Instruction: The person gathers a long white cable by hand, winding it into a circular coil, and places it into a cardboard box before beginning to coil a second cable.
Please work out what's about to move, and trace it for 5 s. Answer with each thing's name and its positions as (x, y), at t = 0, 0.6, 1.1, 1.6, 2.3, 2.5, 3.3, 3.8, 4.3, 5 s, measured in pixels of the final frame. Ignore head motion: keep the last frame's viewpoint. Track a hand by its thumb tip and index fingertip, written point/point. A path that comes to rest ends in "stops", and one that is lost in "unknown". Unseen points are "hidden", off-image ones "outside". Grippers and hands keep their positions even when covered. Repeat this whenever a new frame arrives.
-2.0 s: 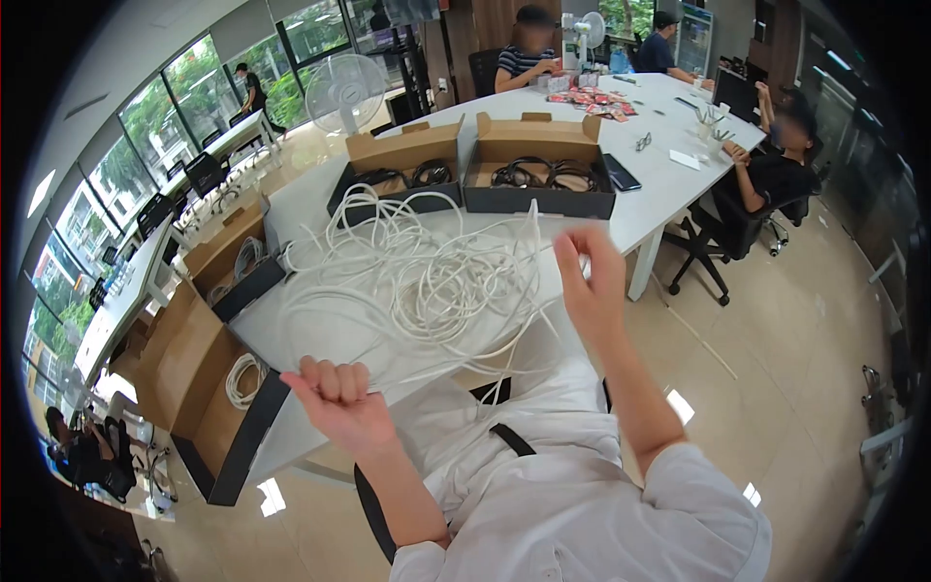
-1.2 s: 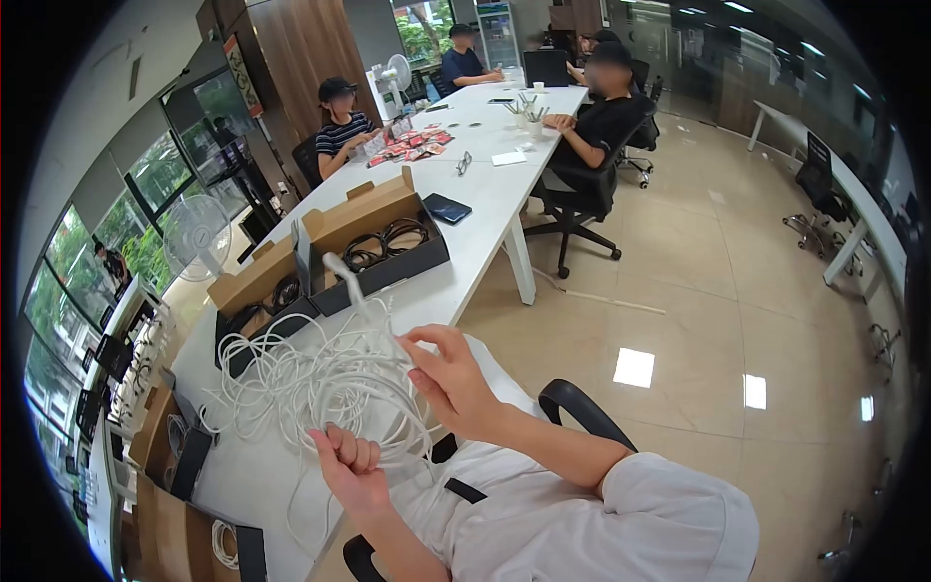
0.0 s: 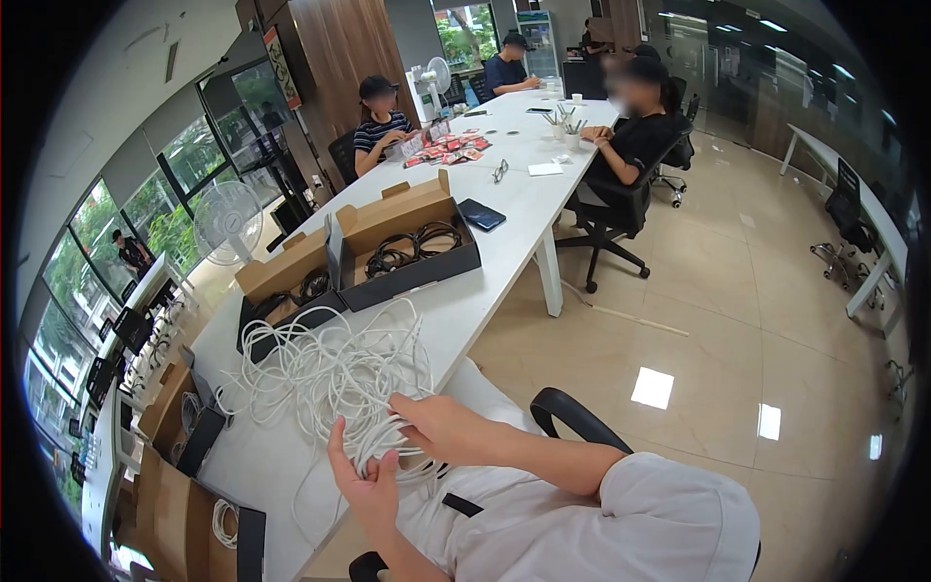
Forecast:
long white cable: (375, 434) (403, 434) (413, 441) (393, 436) (310, 408) (255, 429) (164, 543) (154, 576) outside (265, 471)
left hand: (376, 445)/(342, 422) (382, 429)/(373, 401) (414, 436)/(393, 427) (393, 430)/(379, 413) (264, 449)/(295, 461) (219, 477)/(245, 481) outside unknown
right hand: (405, 433)/(396, 412) (419, 433)/(427, 433) (427, 429)/(450, 437) (409, 445)/(425, 444) (397, 390)/(394, 346) (409, 405)/(397, 366) (449, 361)/(453, 342) (484, 291)/(503, 286) (492, 279)/(502, 265) (337, 433)/(324, 436)

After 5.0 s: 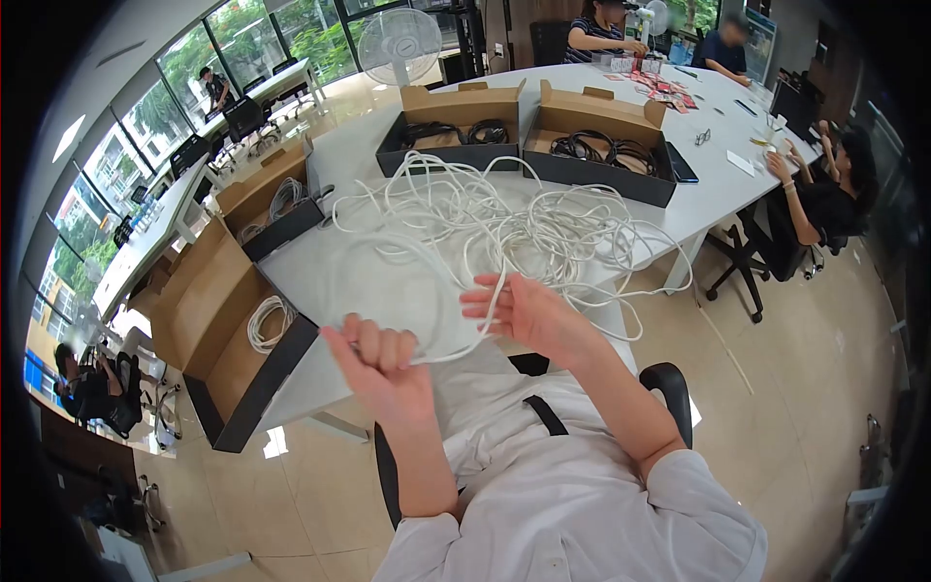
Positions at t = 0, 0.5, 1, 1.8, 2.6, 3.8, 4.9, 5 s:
long white cable: (390, 291) (485, 306) (505, 305) (567, 314) (559, 349) (584, 323) (576, 336) (570, 338)
left hand: (323, 329)/(356, 346) (415, 306)/(432, 336) (427, 308)/(445, 337) (536, 320)/(499, 275) (533, 403)/(518, 379) (552, 358)/(544, 356) (532, 392)/(526, 377) (510, 387)/(518, 382)
right hand: (506, 287)/(480, 282) (556, 277)/(557, 254) (524, 330)/(508, 302) (570, 333)/(562, 332) (575, 364)/(560, 344) (591, 331)/(581, 319) (588, 348)/(581, 319) (583, 346)/(575, 320)

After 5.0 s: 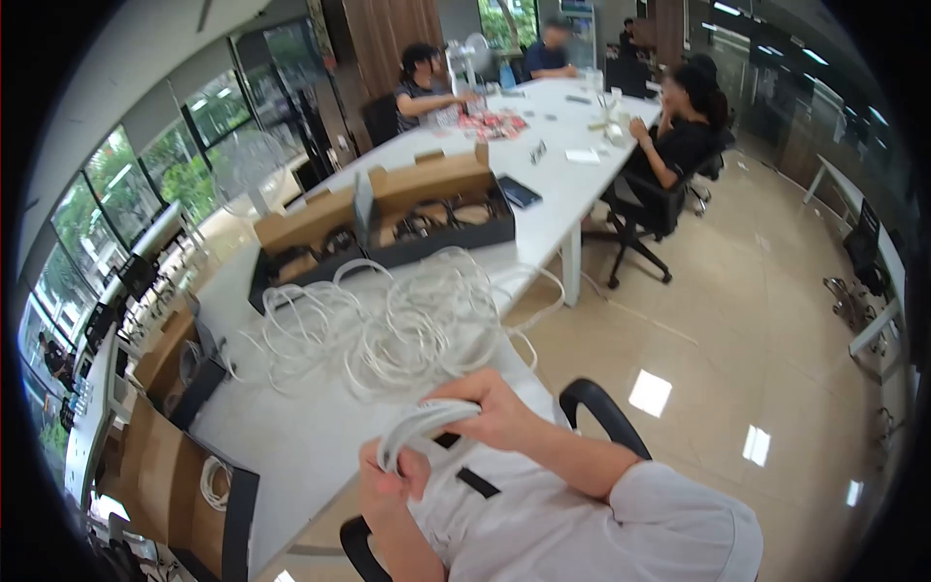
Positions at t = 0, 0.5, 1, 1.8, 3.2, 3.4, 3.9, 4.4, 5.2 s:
long white cable: (422, 422) (431, 411) (368, 367) (261, 431) (173, 555) (167, 560) (146, 559) (153, 361) (239, 180)
left hand: (382, 482)/(401, 472) (393, 454)/(406, 472) (302, 403)/(337, 428) (235, 480)/(270, 493) outside outside unknown
right hand: (436, 424)/(419, 405) (446, 418)/(430, 396) (456, 401)/(470, 361) (448, 357)/(433, 355) (473, 277)/(467, 285) (479, 264)/(462, 282) (484, 259)/(448, 322) (495, 263)/(500, 277) (508, 244)/(514, 249)

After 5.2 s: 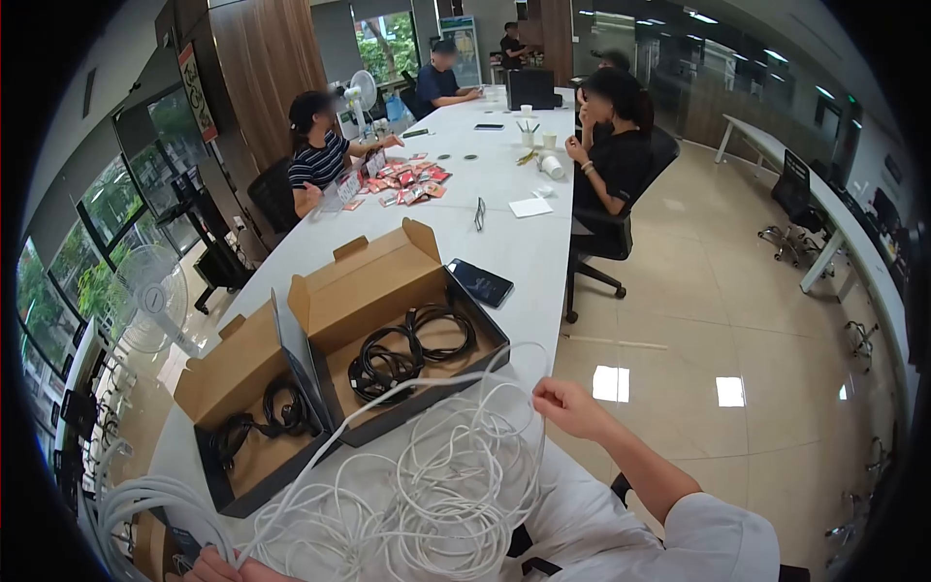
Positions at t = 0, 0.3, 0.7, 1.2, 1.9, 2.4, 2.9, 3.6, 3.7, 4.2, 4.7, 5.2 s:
long white cable: (160, 521) (138, 538) (139, 566) (134, 571) (171, 502) (156, 498) (158, 504) (236, 451) (247, 446) (257, 438) (269, 444) (271, 470)
right hand: (532, 402)/(538, 403) (430, 361)/(437, 364) (257, 387)/(278, 380) (240, 408)/(264, 415) (275, 379)/(278, 367) (240, 472)/(239, 497) (279, 376)/(274, 383) (280, 351)/(253, 332) (279, 363)/(250, 341) (276, 394)/(236, 383) (263, 470)/(220, 405) (286, 461)/(250, 444)

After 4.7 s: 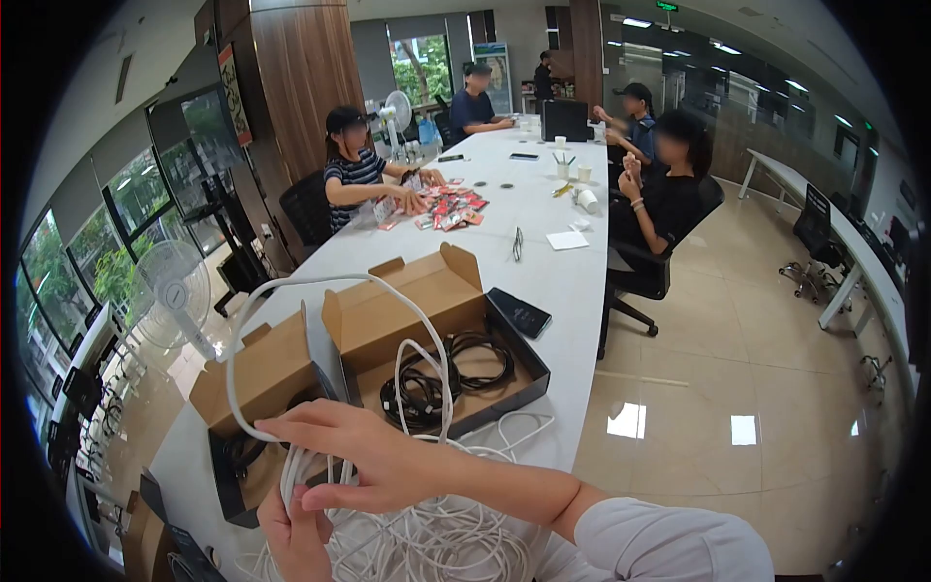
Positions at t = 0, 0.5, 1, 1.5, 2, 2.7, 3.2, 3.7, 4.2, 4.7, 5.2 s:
long white cable: (313, 469) (313, 497) (314, 506) (325, 522) (313, 521) (328, 490) (325, 489) (315, 532) (298, 470) (201, 466) (176, 485)
left hand: (293, 484)/(307, 491) (269, 495)/(317, 502) (342, 501)/(323, 488) (339, 497)/(282, 489) (334, 520)/(288, 515) (354, 488)/(329, 468) (332, 482)/(316, 462) (282, 488)/(295, 482) (248, 532)/(281, 536) (184, 533)/(217, 538) (168, 545)/(202, 550)
right hand: (309, 498)/(265, 425) (332, 488)/(297, 470) (341, 528)/(278, 481) (355, 542)/(306, 499) (361, 544)/(336, 504) (352, 514)/(314, 475) (344, 519)/(314, 460) (347, 544)/(320, 502) (328, 491)/(307, 363) (325, 445)/(331, 449) (333, 381)/(329, 370)

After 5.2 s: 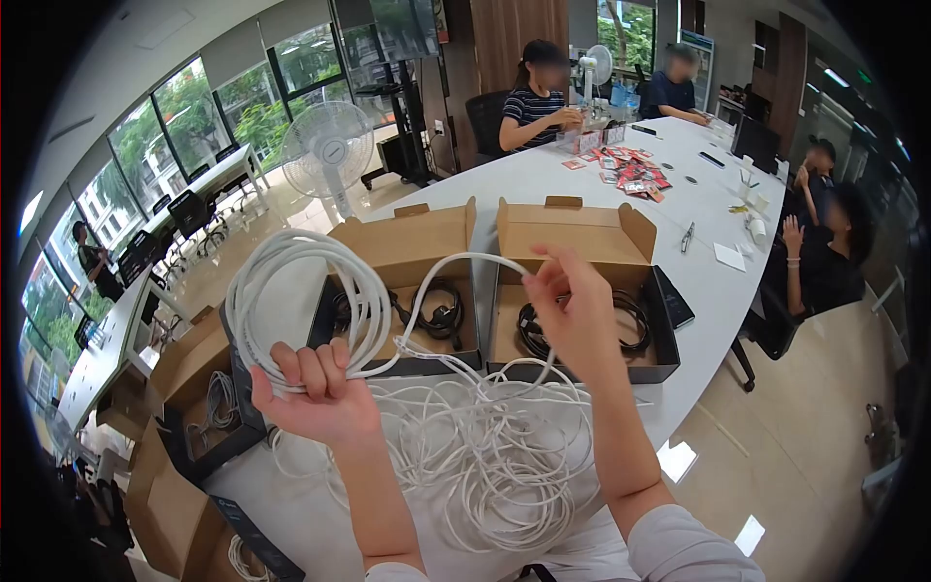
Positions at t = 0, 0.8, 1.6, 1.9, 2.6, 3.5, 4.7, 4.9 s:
long white cable: (308, 306) (371, 303) (218, 351) (257, 344) (384, 299) (486, 304) (495, 302) (470, 298)
left hand: (252, 365)/(292, 383) (289, 346)/(326, 374) (190, 421)/(238, 428) (226, 425)/(269, 422) (345, 334)/(362, 366) (435, 342)/(445, 327) (410, 317)/(420, 307) (365, 330)/(363, 308)
right hand: (537, 271)/(537, 260) (493, 303)/(497, 319) (578, 275)/(580, 263) (519, 352)/(492, 281) (554, 273)/(530, 275) (486, 363)/(481, 300) (471, 373)/(465, 313) (495, 423)/(474, 376)

